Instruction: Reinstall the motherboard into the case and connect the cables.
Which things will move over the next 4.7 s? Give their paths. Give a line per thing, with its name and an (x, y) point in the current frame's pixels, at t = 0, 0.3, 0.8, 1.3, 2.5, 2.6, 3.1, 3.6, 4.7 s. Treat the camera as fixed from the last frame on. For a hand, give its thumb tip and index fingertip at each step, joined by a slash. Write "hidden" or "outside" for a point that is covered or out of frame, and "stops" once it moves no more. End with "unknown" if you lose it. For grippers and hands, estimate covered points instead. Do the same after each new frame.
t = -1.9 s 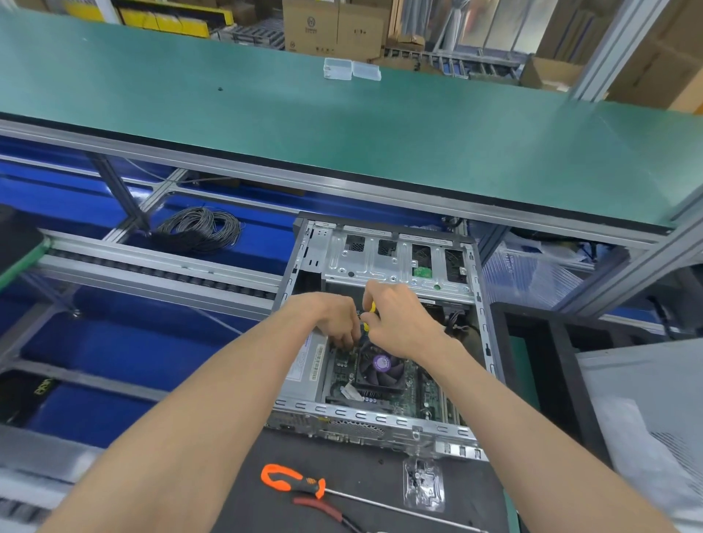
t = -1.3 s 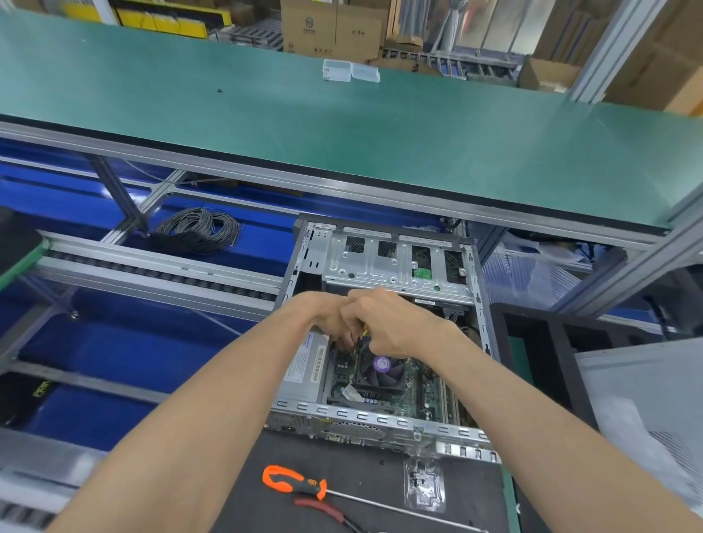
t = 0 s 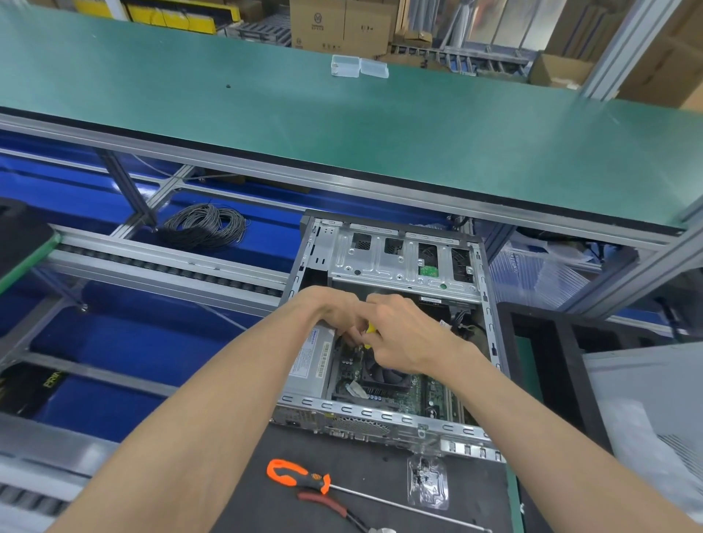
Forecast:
yellow-handled screwdriver: (371, 327) (368, 337) hidden hidden hidden hidden (378, 351) (452, 340) (423, 334)
CPU cooler with black fan: (384, 375) (384, 375) hidden hidden hidden hidden hidden (407, 372) (423, 348)
left hand: (354, 334)/(354, 339) (347, 331)/(349, 337) (344, 334)/(344, 334) (345, 333)/(344, 334) (344, 334)/(344, 333) (350, 335)/(346, 334) (357, 331)/(348, 333) (385, 396)/(387, 330) (385, 377)/(385, 328)
right hand: (371, 332)/(365, 328) (364, 339)/(362, 333) (344, 345)/(345, 338) (364, 350)/(353, 353) (359, 343)/(358, 344) (378, 358)/(363, 362) (393, 354)/(375, 362) (441, 337)/(451, 339) (390, 378)/(409, 317)

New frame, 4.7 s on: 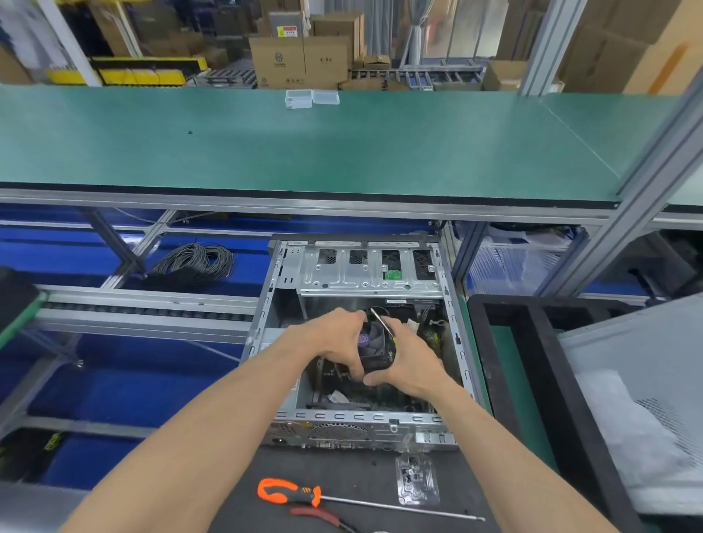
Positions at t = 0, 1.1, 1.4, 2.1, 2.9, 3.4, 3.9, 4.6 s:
yellow-handled screwdriver: (390, 334) (394, 341) (394, 343) (400, 334) (591, 385) (630, 441) (585, 414) (559, 390)
CPU cooler with black fan: (373, 344) (366, 356) (366, 356) (367, 343) (552, 345) (581, 418) (540, 398) (524, 389)
left hand: (359, 380)/(356, 335) (329, 359)/(340, 332) (328, 348)/(338, 333) (323, 324)/(328, 329) (544, 303)/(523, 299) (571, 373)/(559, 381) (535, 359)/(515, 365) (518, 347)/(524, 346)
right hand: (361, 381)/(377, 321) (373, 389)/(382, 337) (373, 389)/(382, 337) (370, 378)/(387, 326) (548, 359)/(565, 350) (601, 416)/(597, 424) (574, 405)/(568, 400) (551, 382)/(544, 378)

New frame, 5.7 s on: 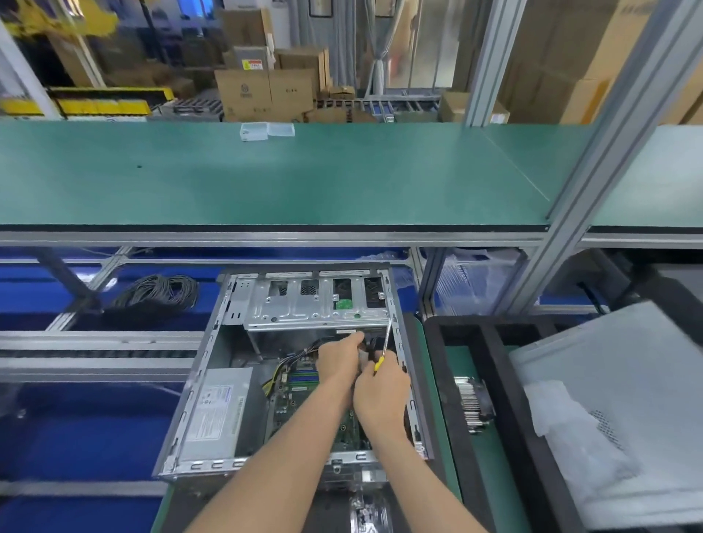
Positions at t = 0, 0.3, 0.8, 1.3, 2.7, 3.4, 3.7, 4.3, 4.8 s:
yellow-handled screwdriver: (380, 360) (377, 357) (378, 358) (382, 356) (351, 382) (352, 384) (348, 394) (368, 447) (355, 423)
black data cable with white label: hidden hidden hidden hidden (339, 372) (340, 370) (334, 399) (380, 385) (376, 382)
left hand: (364, 336)/(366, 352) (370, 336)/(370, 354) (368, 343)/(370, 356) (381, 335)/(374, 346) (334, 362)/(335, 358) (340, 378)/(344, 364) (335, 367)/(355, 342) (367, 367)/(371, 361) (362, 366)/(364, 361)
right hand: (376, 359)/(372, 355) (373, 356)/(373, 344) (374, 356)/(377, 346) (378, 359)/(376, 341) (354, 394)/(349, 395) (354, 394)/(359, 379) (353, 411)/(356, 402) (350, 414)/(351, 413) (360, 409)/(360, 402)

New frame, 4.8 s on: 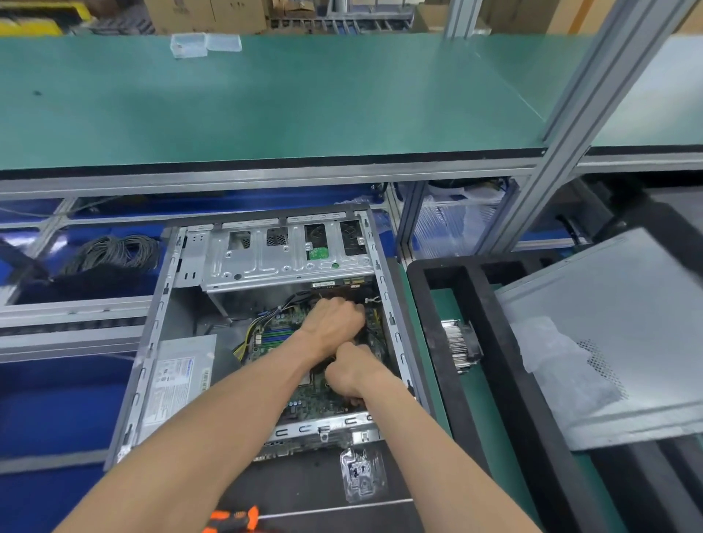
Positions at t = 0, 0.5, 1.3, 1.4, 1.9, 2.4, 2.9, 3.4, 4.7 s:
yellow-handled screwdriver: (341, 380) (325, 358) (349, 313) (345, 315) (337, 326) (332, 344) (338, 341) (331, 341) (337, 338)
black data cable with white label: (360, 335) (348, 327) (278, 285) (262, 277) (290, 356) (295, 370) stops
left hand: (344, 319)/(346, 314) (324, 313)/(336, 306) (243, 281)/(267, 287) (236, 273)/(259, 275) (288, 337)/(317, 313) (309, 302)/(289, 307) (295, 308)/(292, 307) (295, 307)/(294, 309) (318, 305)/(308, 308)
right hand: (345, 366)/(345, 357) (326, 365)/(328, 354) (337, 318)/(331, 301) (332, 315)/(324, 313) (304, 343)/(308, 327) (339, 356)/(344, 343) (340, 349)/(343, 339) (334, 354)/(331, 354) (339, 351)/(336, 354)

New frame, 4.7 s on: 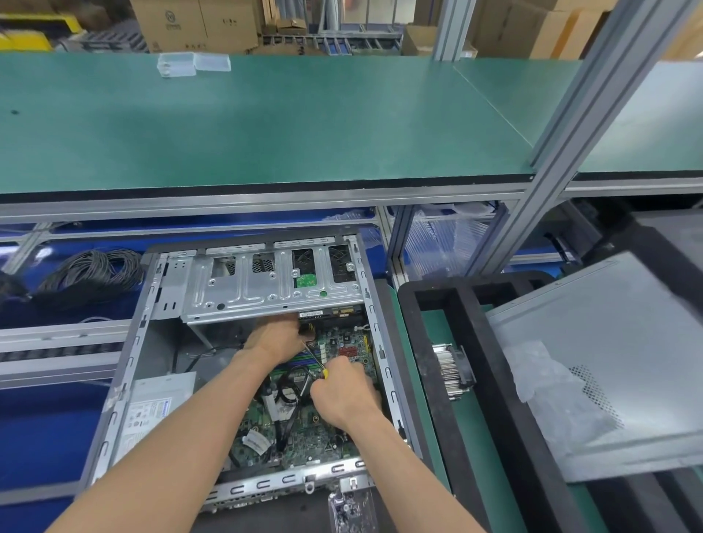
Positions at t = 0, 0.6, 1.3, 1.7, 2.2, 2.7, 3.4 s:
left hand: (307, 331)/(296, 335) (296, 336)/(292, 340) (274, 322)/(273, 334) (282, 334)/(271, 337) (273, 344)/(275, 337) (269, 338)/(271, 337) (260, 353)/(273, 337)
right hand: (327, 385)/(325, 388) (328, 386)/(327, 389) (325, 383)/(328, 388) (325, 384)/(328, 389) (328, 386)/(329, 392) (327, 382)/(330, 389) (309, 393)/(322, 397)

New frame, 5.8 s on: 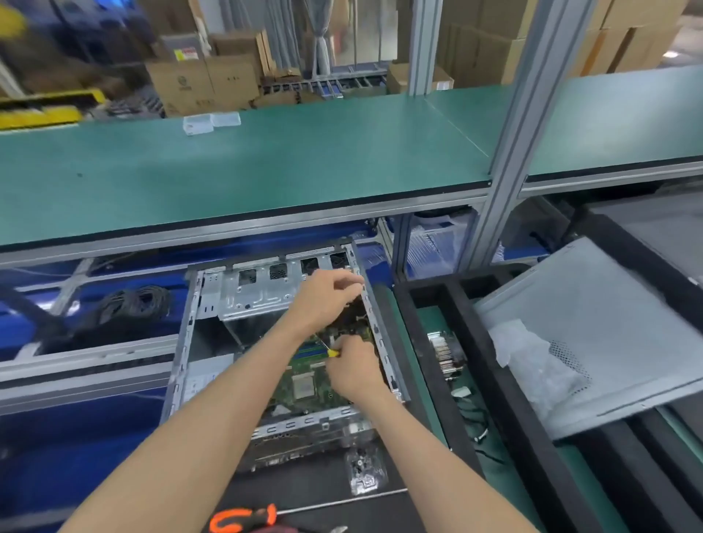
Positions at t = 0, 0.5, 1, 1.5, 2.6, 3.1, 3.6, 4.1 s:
yellow-handled screwdriver: (333, 353) (326, 363) (325, 367) (324, 368) (323, 370) (321, 370) (320, 373) (319, 359)
yellow and black power cable bundle: hidden (254, 364) (250, 365) (250, 363) hidden (248, 363) (254, 364) (242, 341)
left hand: (360, 286)/(367, 283) (252, 342)/(274, 343) (259, 342)/(262, 335) (280, 305)/(267, 330) unknown
right hand: (336, 357)/(336, 349) (330, 370)/(332, 373) (330, 369)/(330, 364) (330, 372)/(328, 369) (330, 373)/(326, 371) (328, 373)/(325, 371) (326, 377)/(325, 381) (328, 366)/(321, 368)

